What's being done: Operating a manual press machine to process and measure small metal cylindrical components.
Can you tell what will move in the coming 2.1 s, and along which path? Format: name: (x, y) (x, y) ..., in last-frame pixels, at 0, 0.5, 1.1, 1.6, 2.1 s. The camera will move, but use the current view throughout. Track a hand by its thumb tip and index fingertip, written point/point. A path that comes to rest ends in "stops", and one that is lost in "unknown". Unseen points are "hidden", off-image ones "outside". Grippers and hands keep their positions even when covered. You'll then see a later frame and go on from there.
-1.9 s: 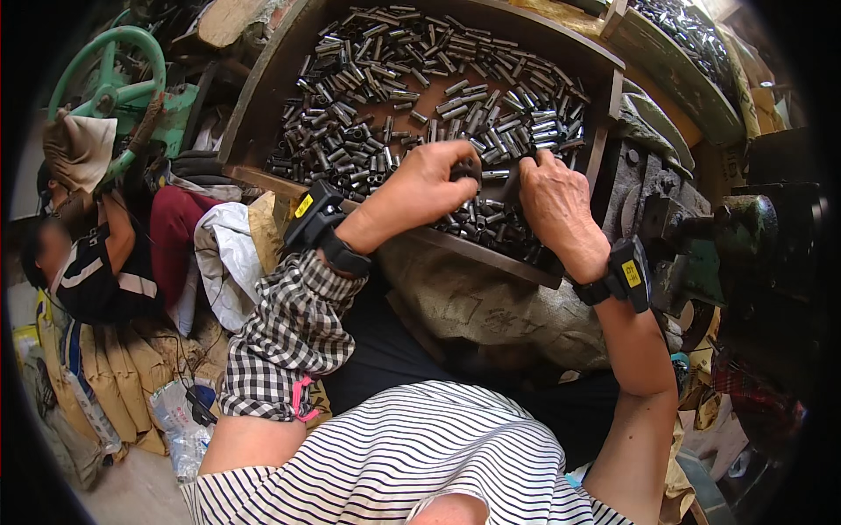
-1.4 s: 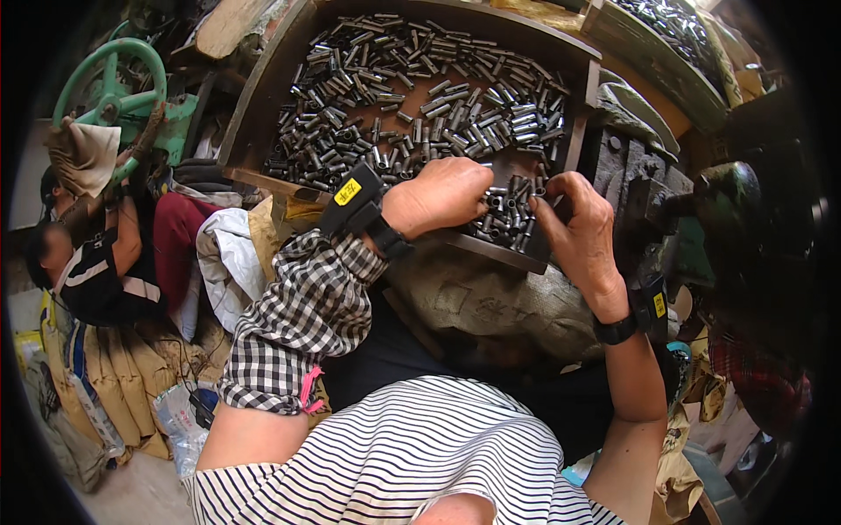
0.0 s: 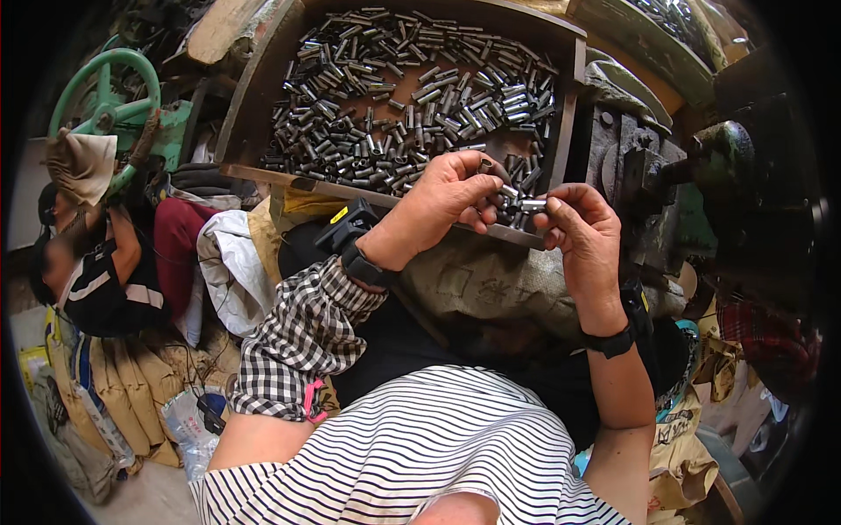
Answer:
metal pin and sleeve assembly: (486, 167) (500, 172) (504, 177) (496, 186) (562, 214)
small metal sleeve: (534, 205) (540, 201) (542, 207) (535, 210) (581, 238)
small metal pin: (507, 192) (520, 192) (526, 198) (525, 207) hidden
left hand: (498, 177)/(507, 177) (510, 183)/(519, 182) (517, 185)/(523, 190) (522, 201)/(522, 199) (571, 231)/(568, 229)
right hand: (556, 199)/(554, 194) (559, 204)/(562, 194) (555, 213)/(562, 201) (557, 214)/(558, 205) (593, 249)/(589, 240)

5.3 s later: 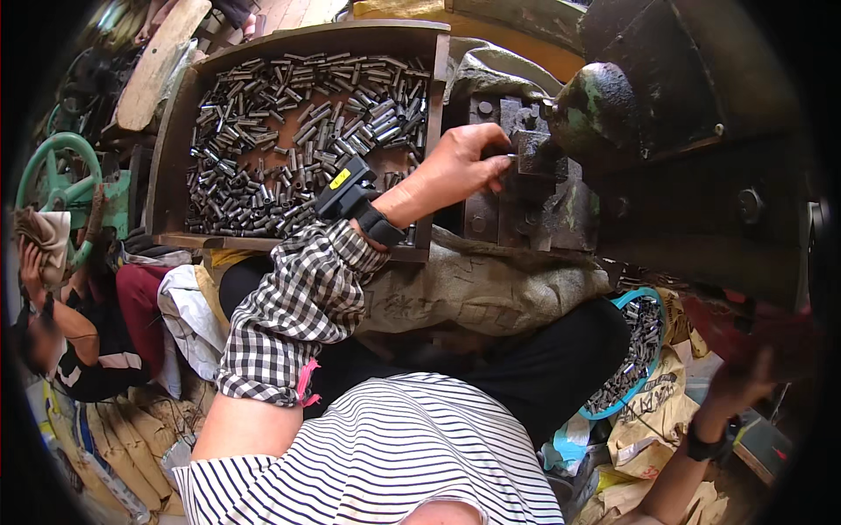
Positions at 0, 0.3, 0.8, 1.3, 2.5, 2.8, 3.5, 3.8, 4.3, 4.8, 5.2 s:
press handwheel with red plaid cloth: (749, 335) (735, 336) (661, 320) stops
small metal sleeve: hidden hidden hidden hidden (409, 183) (414, 206) hidden hidden hidden hidden hidden
small metal pin: hidden hidden hidden hidden (393, 179) (409, 208) hidden hidden hidden hidden hidden
small metal pin: hidden hidden hidden hidden hidden hidden hidden hidden hidden (384, 152) (400, 171)
left hand: (513, 162)/(513, 153) (464, 155)/(463, 134) (367, 199)/(367, 183) (372, 191)/(367, 184) (383, 170)/(397, 172) (401, 204)/(415, 192) (376, 176)/(372, 166) (369, 179)/(363, 172) (384, 184)/(377, 175) (385, 168)/(395, 164) (392, 164)/(404, 164)
right hand: (758, 336)/(795, 321) (782, 349)/(796, 318) (453, 230)/(439, 207) (409, 182)/(403, 175) (424, 183)/(425, 179) (424, 194)/(426, 185) (422, 196)/(416, 188) (418, 185)/(414, 179) (413, 187)/(417, 170) (429, 182)/(422, 176) (431, 175)/(428, 173)

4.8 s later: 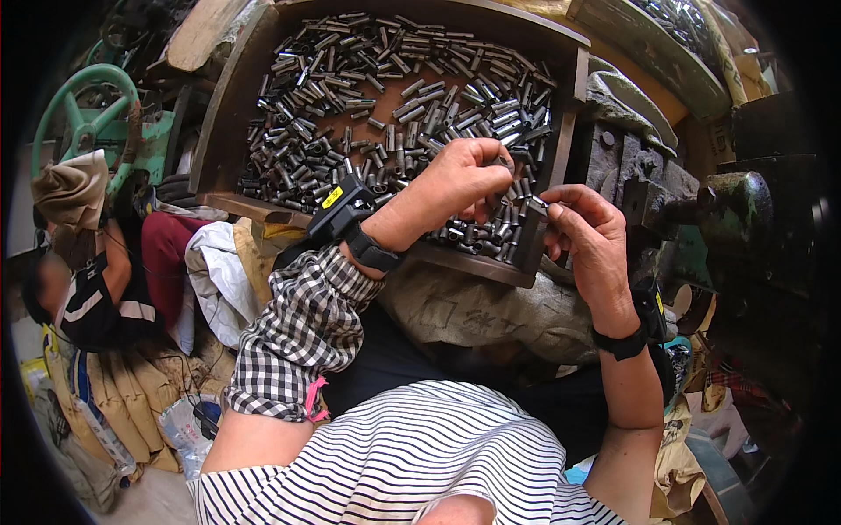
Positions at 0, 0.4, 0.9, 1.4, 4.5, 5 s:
small metal sleeve: (539, 205) (538, 200) (542, 201) (531, 232) (625, 198) hidden
small metal pin: (506, 163) (523, 190) (530, 194) (523, 230) hidden hidden
left hand: (505, 181)/(514, 179) (517, 179)/(527, 182) (525, 185)/(531, 189) (530, 236)/(526, 228) (627, 199)/(625, 189) (585, 196)/(579, 166)
right hand: (551, 210)/(543, 201) (555, 203)/(549, 199) (564, 203)/(562, 196) (548, 230)/(547, 218) unknown

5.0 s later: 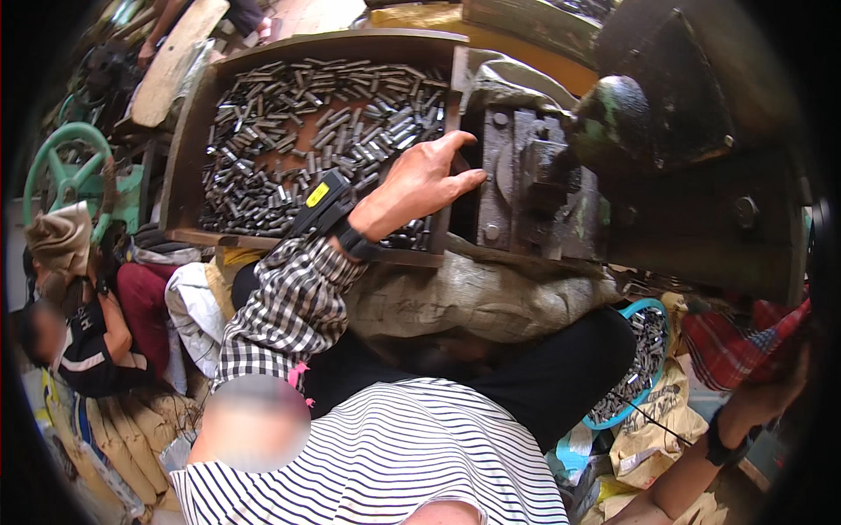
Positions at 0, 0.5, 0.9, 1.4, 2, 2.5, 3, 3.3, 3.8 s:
press handwheel with red plaid cloth: (742, 344) (701, 313) stops
small metal sleeve: hidden hidden hidden (440, 183) (434, 192) (436, 188) (434, 188) (417, 213) (348, 165)
small metal pin: hidden hidden hidden hidden (418, 196) (415, 188) (416, 188) (411, 214) hidden
left hand: (481, 174)/(474, 150) (365, 214)/(366, 198) (384, 204)/(384, 195) (391, 201)/(393, 195) (419, 197)/(419, 194) (414, 193)/(422, 187) (419, 196)/(423, 187) (420, 227)/(422, 206) (352, 174)/(362, 161)

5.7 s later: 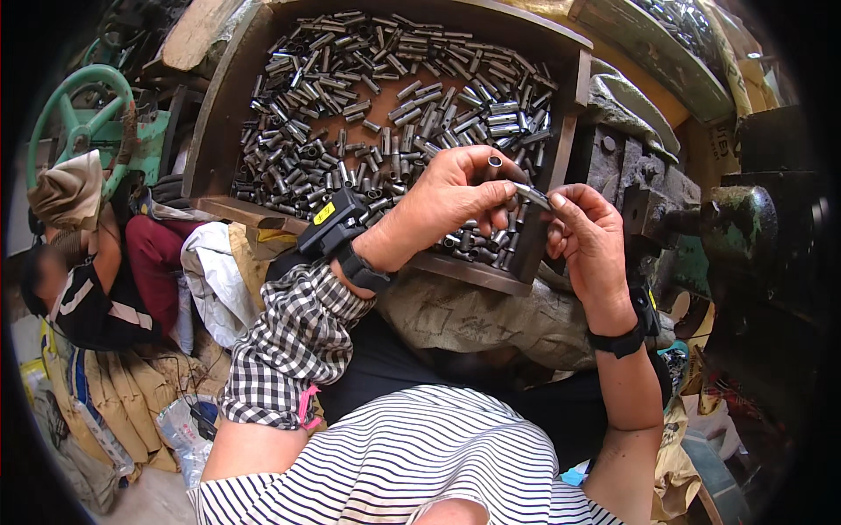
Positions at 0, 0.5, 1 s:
small metal sleeve: (493, 164) (494, 169) (507, 200)
small metal sleeve: (540, 199) (538, 197) (529, 222)
small metal pin: (520, 189) (521, 189) (521, 222)
left hand: (516, 185)/(523, 182) (515, 187)/(524, 181) (524, 228)/(527, 218)
right hand: (561, 196)/(555, 196) (564, 196)/(559, 195) (551, 216)/(555, 216)

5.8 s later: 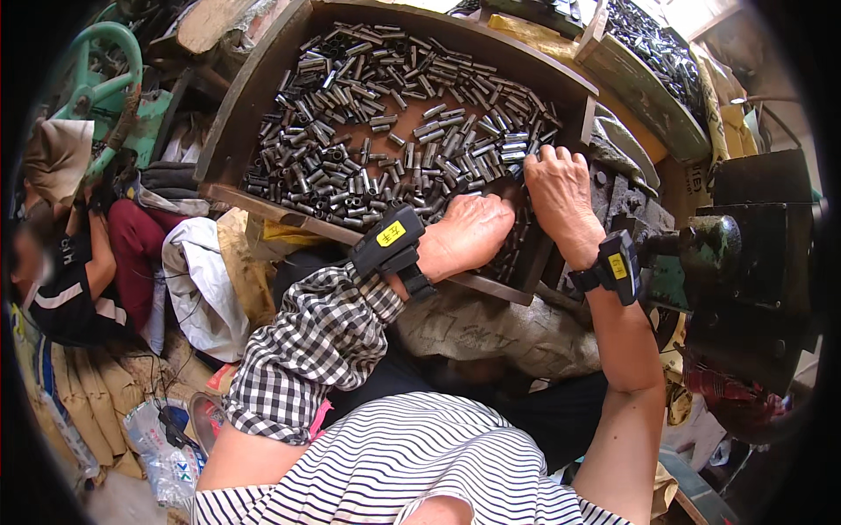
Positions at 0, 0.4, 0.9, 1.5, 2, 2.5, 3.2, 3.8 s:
small metal sleeve: hidden (530, 190) (543, 231) (544, 223) (547, 228) (526, 236) hidden hidden
small metal pin: hidden hidden hidden (531, 217) (535, 224) (518, 241) hidden hidden
small metal sleeve: hidden hidden hidden hidden hidden hidden (518, 172) (538, 230)
left hand: (493, 229)/(494, 222) (489, 222)/(485, 211) (505, 222)/(501, 207) (526, 207)/(531, 209) (531, 216)/(532, 223) (525, 259)/(533, 240) (487, 223)/(485, 206) (494, 222)/(490, 202)
right hand: (536, 178)/(537, 172) (531, 199)/(543, 187) (550, 230)/(547, 214) (560, 222)/(553, 230) (567, 223)/(562, 233) (534, 242)/(531, 253) (526, 184)/(530, 174) (536, 237)/(544, 232)

